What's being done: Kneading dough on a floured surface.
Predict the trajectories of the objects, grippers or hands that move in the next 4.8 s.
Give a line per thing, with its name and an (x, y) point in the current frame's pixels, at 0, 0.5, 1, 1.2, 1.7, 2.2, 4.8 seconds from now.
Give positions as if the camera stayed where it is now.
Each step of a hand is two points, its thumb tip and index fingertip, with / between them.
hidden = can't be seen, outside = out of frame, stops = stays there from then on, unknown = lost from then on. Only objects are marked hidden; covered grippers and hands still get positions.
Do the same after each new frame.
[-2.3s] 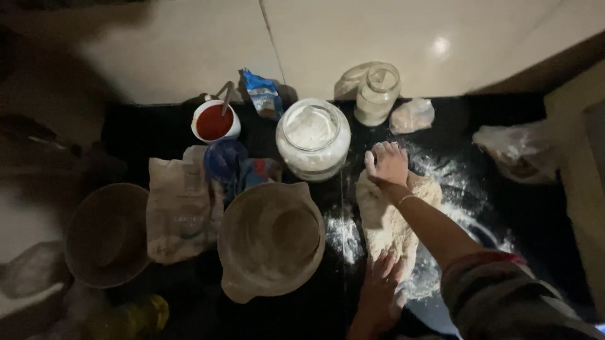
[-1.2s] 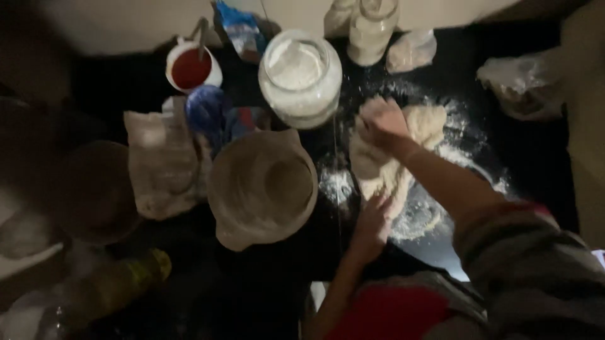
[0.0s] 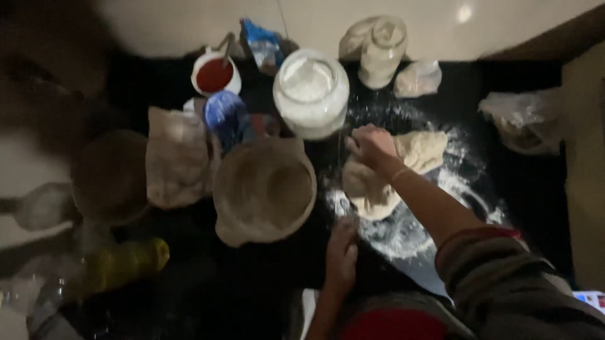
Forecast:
pale lump of dough: (389, 172) (400, 201) (393, 209) (390, 196) (390, 179) (392, 202) (396, 211)
left hand: (353, 247)/(357, 224) (386, 224)/(376, 206) (389, 255)/(377, 217) (382, 254)/(378, 218) (379, 235)/(373, 215) (393, 262)/(381, 221) (335, 236)/(338, 216)
right hand: (347, 144)/(360, 146) (415, 131)/(418, 137) (387, 208)/(395, 207) (387, 169)/(398, 160) (375, 102)/(384, 109) (379, 199)/(381, 190) (358, 220)/(375, 226)

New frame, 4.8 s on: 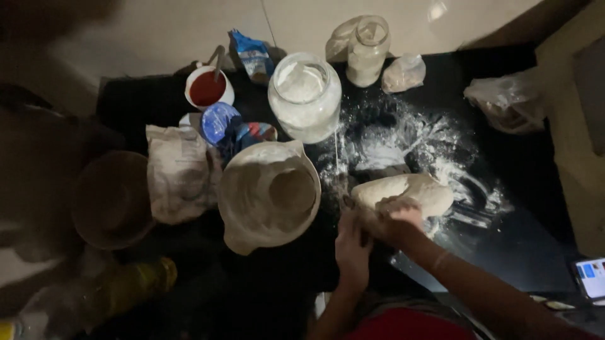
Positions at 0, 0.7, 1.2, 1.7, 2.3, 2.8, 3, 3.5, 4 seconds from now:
pale lump of dough: (403, 196) (381, 170) (401, 183) (406, 194) (397, 170) (404, 194) (395, 193) (393, 173) (406, 189)
left hand: (346, 227)/(346, 208) (344, 215)/(332, 194) (400, 225)/(384, 202) (443, 263)/(431, 223) (439, 239)/(423, 203) (433, 244)/(421, 209) (433, 261)/(422, 224) (426, 246)/(417, 210) (422, 249)/(417, 220)
right hand: (366, 209)/(383, 214) (343, 164)/(347, 160) (398, 145)/(395, 140) (387, 193)/(401, 186) (370, 99)/(380, 102) (392, 201)/(406, 207) (383, 168)/(397, 180) (365, 98)/(375, 105) (378, 207)/(381, 189)

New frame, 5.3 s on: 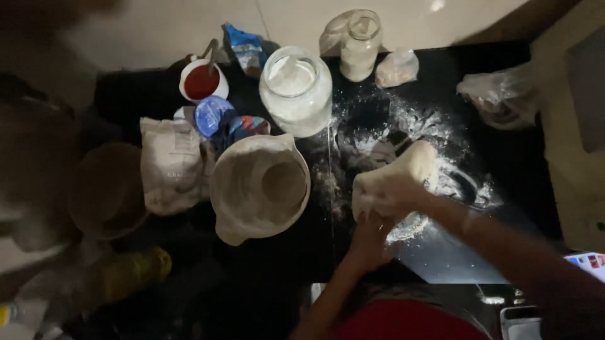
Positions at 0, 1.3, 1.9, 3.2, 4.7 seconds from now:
pale lump of dough: (393, 181) (386, 175) (392, 200) (394, 198) (399, 177)
left hand: (402, 245)/(400, 216) (361, 169)/(354, 153) (382, 192)/(380, 162) (401, 198)/(394, 183) (385, 112)/(378, 114)
right hand: (378, 196)/(377, 182) (420, 115)/(422, 119) (396, 201)/(401, 186) (400, 208)/(410, 199) (419, 196)/(422, 186)

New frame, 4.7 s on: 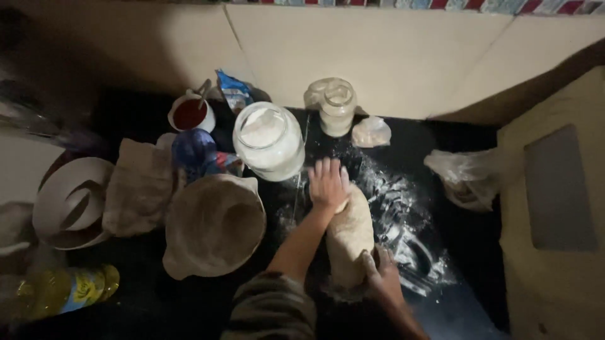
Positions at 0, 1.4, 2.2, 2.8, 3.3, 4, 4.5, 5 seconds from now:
pale lump of dough: (350, 234) (359, 236) (346, 217) (344, 227) (344, 206) (337, 203) (350, 228) (348, 232)
left hand: (344, 170)/(337, 170) (341, 241)/(350, 240) (328, 283)/(347, 257) (337, 285)/(347, 256) (333, 263)/(346, 244) (317, 271)/(327, 254) (328, 250)/(336, 227) (330, 274)/(330, 251)
right hand: (366, 257)/(374, 246) (360, 229)/(362, 212) (331, 167)/(338, 155) (333, 216)/(343, 215) (319, 173)/(337, 173) (313, 158)/(328, 152) (351, 230)/(353, 230) (245, 121)/(252, 126)

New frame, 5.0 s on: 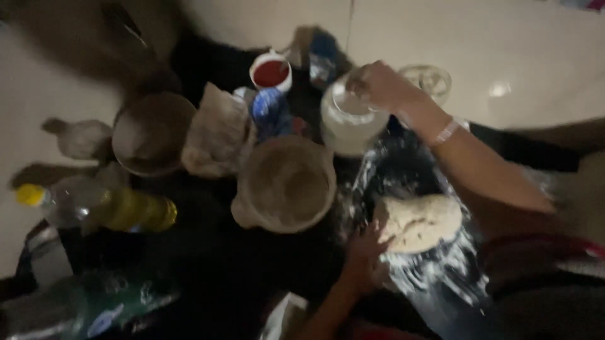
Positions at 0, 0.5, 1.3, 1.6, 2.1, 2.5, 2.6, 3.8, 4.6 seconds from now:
pale lump of dough: (418, 223) (399, 211) (407, 217) (417, 214) (422, 226) (417, 238) (418, 235) (403, 236) (415, 214)
left hand: (390, 259)/(394, 237) (363, 239)/(369, 222) (388, 228)/(386, 202) (421, 201)/(427, 182) (414, 284)/(425, 245) (401, 302)/(415, 266) (393, 278)/(402, 252) (363, 261)/(376, 241) (399, 250)/(411, 237)
right hand: (356, 90)/(359, 96) (384, 128)/(384, 120) (440, 144)/(435, 135) (455, 237)/(462, 237) (468, 206)/(452, 195) (420, 190)/(417, 182) (453, 199)/(454, 197) (406, 221)/(410, 220) (406, 190)/(417, 180)

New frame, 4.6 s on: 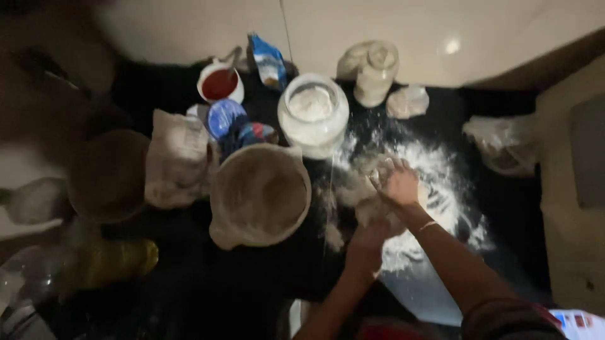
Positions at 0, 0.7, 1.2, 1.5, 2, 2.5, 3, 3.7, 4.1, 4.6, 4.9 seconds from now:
pale lump of dough: (389, 198) (397, 214) (386, 191) (388, 200) (393, 206) (390, 201) (391, 201) (389, 197) (396, 192) (387, 204) (388, 206)
left hand: (382, 237)/(390, 222) (391, 244)/(393, 237) (381, 243)/(389, 232) (381, 238)/(387, 226) (386, 239)/(385, 236) (382, 239)/(389, 234) (382, 251)/(390, 238) (372, 248)/(379, 245) (365, 232)/(361, 222) (398, 222)/(402, 215) (384, 266)/(403, 237)
right hand: (375, 177)/(384, 165) (383, 220)/(396, 219) (367, 139)/(382, 139) (376, 158)/(380, 152) (375, 193)/(376, 193) (356, 195)/(352, 182) (359, 184)/(354, 185) (366, 207)/(361, 191) (347, 181)/(352, 188) (398, 188)/(403, 186) (366, 186)/(386, 192)

